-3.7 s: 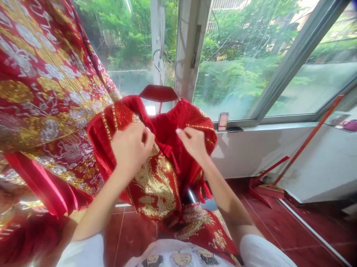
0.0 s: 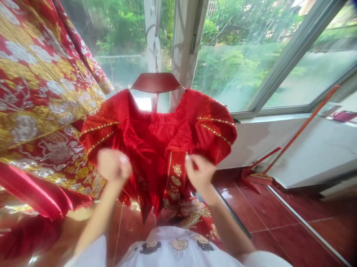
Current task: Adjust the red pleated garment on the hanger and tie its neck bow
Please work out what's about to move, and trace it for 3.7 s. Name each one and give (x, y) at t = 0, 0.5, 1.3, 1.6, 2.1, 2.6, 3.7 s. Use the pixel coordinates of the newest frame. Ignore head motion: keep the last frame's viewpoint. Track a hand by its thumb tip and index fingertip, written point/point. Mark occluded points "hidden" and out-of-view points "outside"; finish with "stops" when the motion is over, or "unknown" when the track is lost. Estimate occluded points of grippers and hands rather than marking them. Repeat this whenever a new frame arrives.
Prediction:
red pleated garment with gold trim: (158, 148) (158, 145) (164, 146) (164, 145) (165, 144) (166, 145) (164, 146)
left hand: (130, 151)/(130, 155) (162, 159)/(157, 155) (171, 191)/(170, 194) (167, 190)/(167, 188) (165, 188)/(166, 190) (164, 186)/(165, 190) (164, 180)/(167, 187)
right hand: (187, 154)/(184, 156) (159, 171)/(159, 168) (168, 180)/(169, 178) (169, 179)/(169, 183) (165, 184)/(164, 185) (166, 182)/(166, 189) (163, 171)/(169, 180)

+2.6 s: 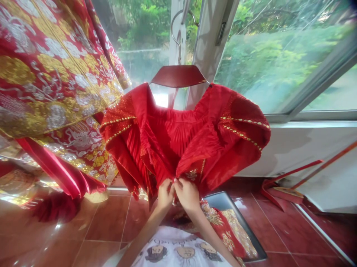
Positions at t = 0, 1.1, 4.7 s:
left hand: (173, 183)/(174, 187) (175, 178)/(177, 185) (174, 163)/(177, 161)
right hand: (177, 180)/(176, 187) (175, 168)/(180, 179) (177, 148)/(172, 142)

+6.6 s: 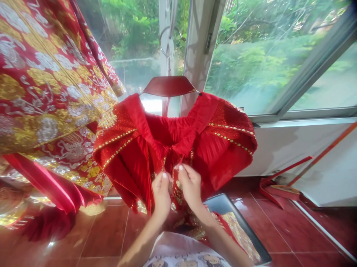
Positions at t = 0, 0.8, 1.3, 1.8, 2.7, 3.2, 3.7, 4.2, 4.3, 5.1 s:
red pleated garment with gold trim: (173, 147) (173, 147) (174, 147) (172, 147) (172, 147) (171, 148) (172, 154) (171, 155) stops
left hand: (166, 174)/(170, 185) (176, 179)/(180, 190) (168, 176)/(178, 167) (168, 157)/(158, 146) (121, 165)/(125, 168) (174, 164)/(174, 172) (123, 133)/(123, 137) (146, 160)/(157, 151) (148, 162)/(161, 155) (181, 135)/(175, 146)
right hand: (181, 166)/(176, 169) (170, 169)/(168, 175) (172, 172)/(170, 179) (170, 173)/(172, 182) (171, 172)/(172, 182) (175, 169)/(172, 170) (209, 135)/(203, 134) (193, 145)/(191, 143) (196, 144)/(187, 137) (183, 131)/(183, 139)

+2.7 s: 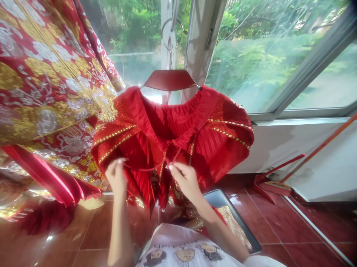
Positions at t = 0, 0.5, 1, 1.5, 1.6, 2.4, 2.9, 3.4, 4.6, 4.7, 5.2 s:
red pleated garment with gold trim: (171, 141) (170, 142) (171, 147) (170, 149) (171, 149) (171, 151) (172, 150) (171, 148) (173, 150) (173, 150) (172, 148)
left hand: (120, 158)/(124, 161) (173, 157)/(173, 165) (123, 125)/(122, 130) (145, 153)/(156, 144) (147, 155)/(161, 148) (180, 129)/(174, 139) (165, 120)/(162, 131) (151, 136)/(158, 126) (174, 130)/(175, 118) (173, 132)/(177, 119) (164, 128)/(167, 116)
right hand: (170, 165)/(170, 175) (174, 161)/(170, 163) (207, 129)/(201, 128) (191, 139)/(189, 137) (194, 138)/(186, 131) (182, 125)/(182, 133) (185, 121)/(187, 128) (199, 128)/(195, 122) (181, 126)/(175, 103) (181, 126)/(176, 104) (189, 126)/(185, 101)

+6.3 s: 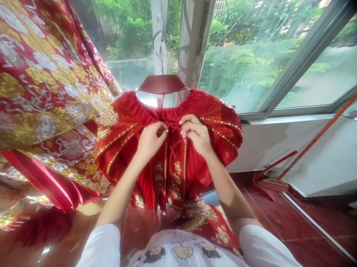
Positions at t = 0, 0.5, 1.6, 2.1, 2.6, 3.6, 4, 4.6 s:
left hand: (166, 132)/(167, 132) (166, 130)/(165, 125) (159, 121)/(152, 118) (169, 131)/(170, 139) (168, 128)/(163, 140) (151, 131)/(153, 132) (168, 120)/(167, 123) (168, 128)/(162, 132)
right hand: (187, 132)/(184, 139) (171, 135)/(175, 127) (183, 132)/(188, 140) (176, 133)/(170, 135) (183, 137)/(176, 138) (188, 132)/(185, 128) (177, 115)/(177, 111) (171, 123)/(162, 107)

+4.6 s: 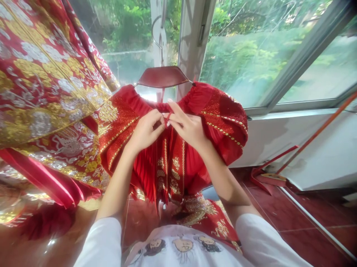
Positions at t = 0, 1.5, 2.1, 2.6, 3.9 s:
red pleated garment with gold trim: (170, 139) (169, 143) (168, 143) (168, 142) (165, 144)
left hand: (168, 124)/(163, 128) (162, 114)/(154, 116) (157, 125)/(156, 126) (159, 124)/(156, 122) (123, 99)/(115, 106)
right hand: (171, 119)/(162, 102) (186, 117)/(180, 107) (184, 120)/(179, 108) (190, 119)/(190, 112) (215, 95)/(211, 94)

